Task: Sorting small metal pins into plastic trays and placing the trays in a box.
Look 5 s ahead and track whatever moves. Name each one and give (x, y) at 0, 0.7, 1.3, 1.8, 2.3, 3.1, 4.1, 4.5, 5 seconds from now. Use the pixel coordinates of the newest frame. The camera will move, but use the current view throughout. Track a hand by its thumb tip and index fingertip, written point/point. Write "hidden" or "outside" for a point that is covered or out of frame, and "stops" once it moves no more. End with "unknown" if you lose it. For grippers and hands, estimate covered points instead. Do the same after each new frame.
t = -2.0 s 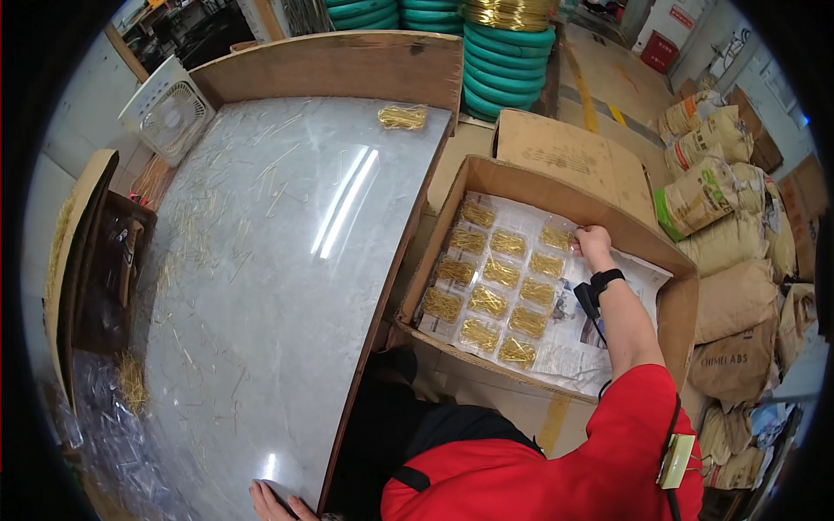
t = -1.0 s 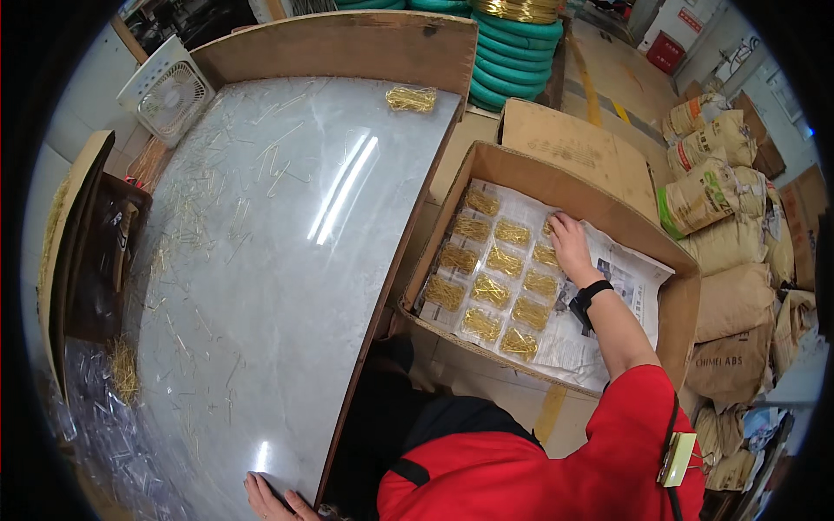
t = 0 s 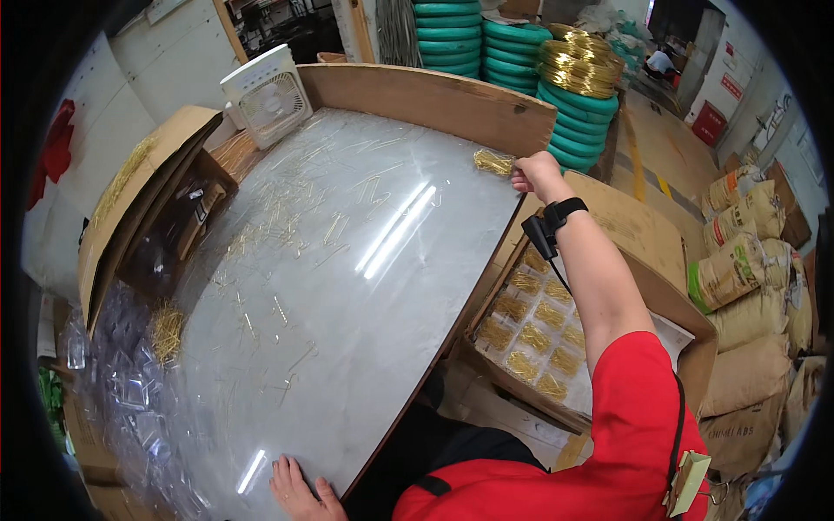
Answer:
clear plastic tray of gold pins: (494, 163) (582, 270) (577, 271) (571, 277) (573, 273) (596, 399) (578, 401) stops
right hand: (516, 161)/(513, 168) (597, 268)/(595, 275) (593, 273)/(591, 275) (587, 277)/(584, 281) (589, 276)/(585, 280) (614, 388)/(613, 394) (598, 389)/(597, 393) (598, 317)/(606, 303) (601, 321)/(607, 310)

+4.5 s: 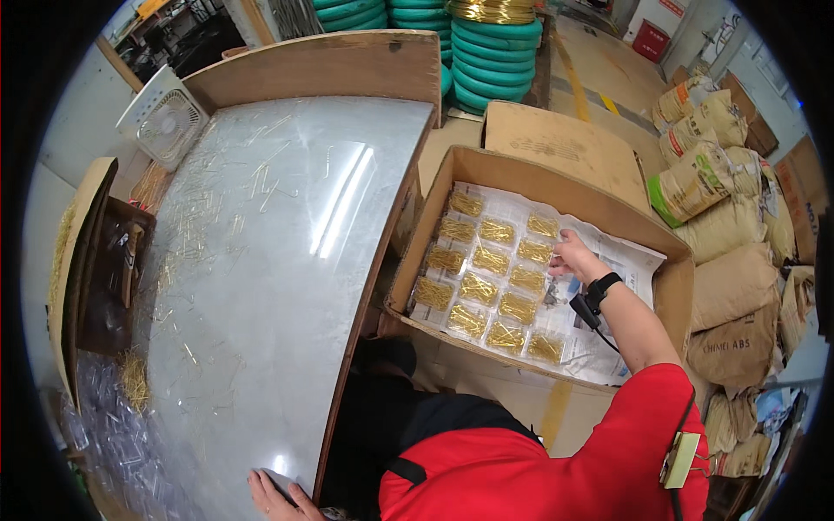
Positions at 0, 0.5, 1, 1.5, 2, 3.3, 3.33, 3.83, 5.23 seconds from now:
small bunch of gold pins: hidden hidden hidden hidden hidden (219, 442) (221, 443) (259, 454) (281, 478)
left hand: (292, 482)/(261, 470) (291, 482)/(262, 471) (292, 484)/(262, 472) (291, 481)/(263, 467) (316, 470)/(280, 459) (293, 483)/(256, 484) (293, 484)/(256, 484) (302, 485)/(263, 473) (306, 482)/(252, 483)
right hand: (551, 249)/(558, 232) (556, 253)/(561, 239) (538, 288)/(538, 276) (571, 332)/(562, 328) (484, 283)/(466, 275) (261, 455)/(217, 437) (272, 457)/(228, 437) (289, 466)/(252, 433) (256, 447)/(251, 439)

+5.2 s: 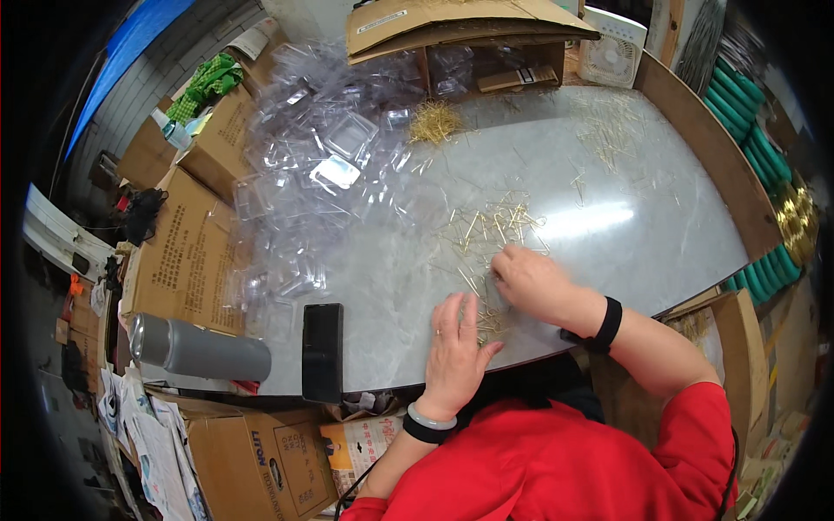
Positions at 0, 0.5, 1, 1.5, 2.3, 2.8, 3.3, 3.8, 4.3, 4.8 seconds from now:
left hand: (497, 345)/(473, 296) (495, 344)/(457, 290) (493, 335)/(444, 292) (496, 339)/(474, 300) (493, 335)/(445, 291) (492, 336)/(470, 294) (494, 338)/(482, 295) (490, 340)/(488, 299) (490, 339)/(479, 294) (491, 339)/(486, 296)
right hand: (501, 282)/(505, 274) (489, 292)/(474, 284) (476, 288)/(466, 287) (489, 288)/(493, 272) (513, 269)/(505, 262) (512, 312)/(494, 289) (531, 324)/(518, 296) (517, 308)/(486, 280) (517, 313)/(503, 282) (516, 320)/(505, 304)

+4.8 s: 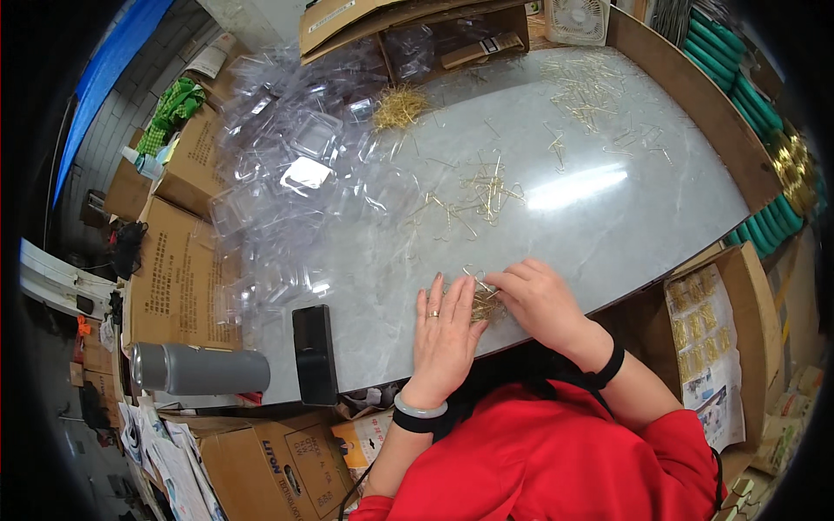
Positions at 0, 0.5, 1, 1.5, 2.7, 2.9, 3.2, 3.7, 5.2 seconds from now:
small bunch of gold pins: (483, 301) (479, 304) (477, 303) (457, 319) (460, 312) (461, 312) (460, 311) (466, 315) (494, 301)
left hand: (482, 323)/(470, 278) (480, 321)/(464, 276) (479, 326)/(460, 278) (453, 348)/(426, 298) (452, 335)/(441, 302) (436, 339)/(425, 308) (452, 334)/(444, 305) (457, 341)/(446, 312) (494, 328)/(478, 286)
right hand: (506, 300)/(492, 284) (502, 301)/(475, 269) (494, 322)/(475, 268) (476, 337)/(465, 298) (481, 328)/(466, 297) (482, 329)/(467, 296) (479, 325)/(465, 292) (484, 329)/(466, 296) (535, 320)/(532, 302)

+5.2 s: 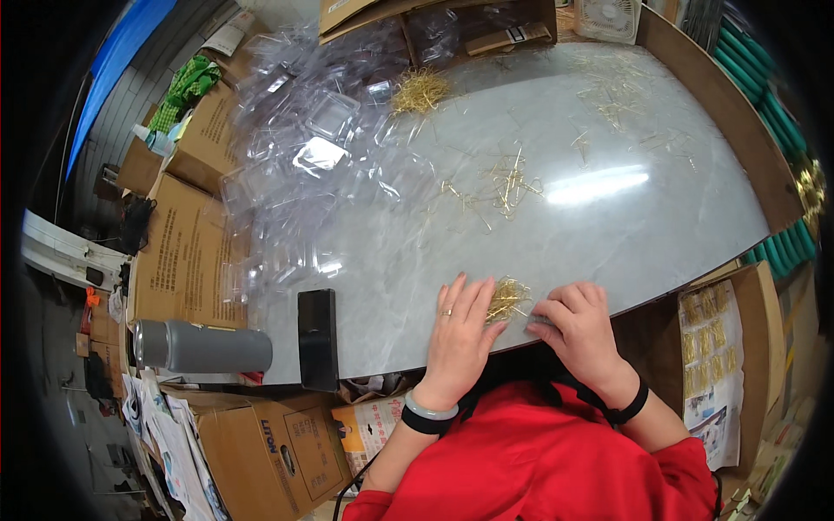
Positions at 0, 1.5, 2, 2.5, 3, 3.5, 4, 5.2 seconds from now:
small bunch of gold pins: (504, 298) (511, 301) (503, 307) (486, 315) (470, 315) (467, 310) (494, 288) (473, 316)
clear plastic tray: hidden hidden hidden hidden hidden hidden (375, 215) (491, 392)
left hand: (502, 325)/(490, 281) (500, 321)/(494, 283) (498, 331)/(489, 287) (483, 326)/(468, 281) (463, 344)/(440, 304) (470, 327)/(448, 297) (389, 228)/(382, 219) (467, 375)/(495, 367)
right hand: (545, 321)/(543, 302) (520, 322)/(508, 287) (525, 320)/(508, 277) (505, 320)/(482, 286) (493, 331)/(480, 296) (489, 334)/(473, 299) (529, 297)/(506, 272) (510, 322)/(482, 302)

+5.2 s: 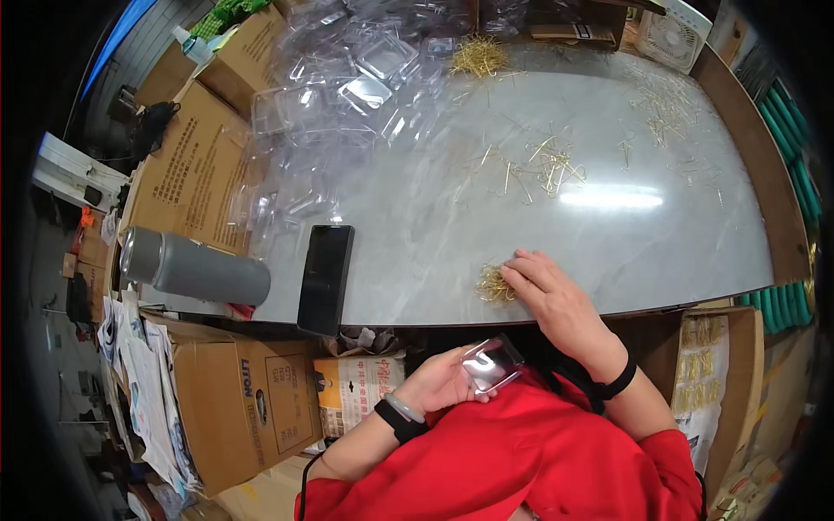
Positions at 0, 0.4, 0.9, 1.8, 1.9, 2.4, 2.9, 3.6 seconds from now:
small bunch of gold pins: (495, 283) (479, 374) (490, 292) (515, 288) (513, 288) (510, 286) (510, 285) (509, 271)
clear plastic tray: (491, 366) (482, 368) (493, 288) (516, 288) (514, 288) (510, 288) (510, 286) (509, 272)
left hand: (471, 344)/(499, 342) (456, 335)/(499, 350) (482, 272)/(461, 258) (502, 305)/(502, 270) (501, 304)/(501, 269) (500, 302)/(499, 264) (496, 298)/(498, 274) (489, 286)/(459, 250)
right hand: (531, 296)/(507, 270) (507, 380)/(481, 360) (521, 299)/(499, 276) (543, 288)/(543, 263) (536, 289)/(535, 265) (524, 312)/(523, 270) (534, 280)/(538, 264) (545, 279)/(547, 259)

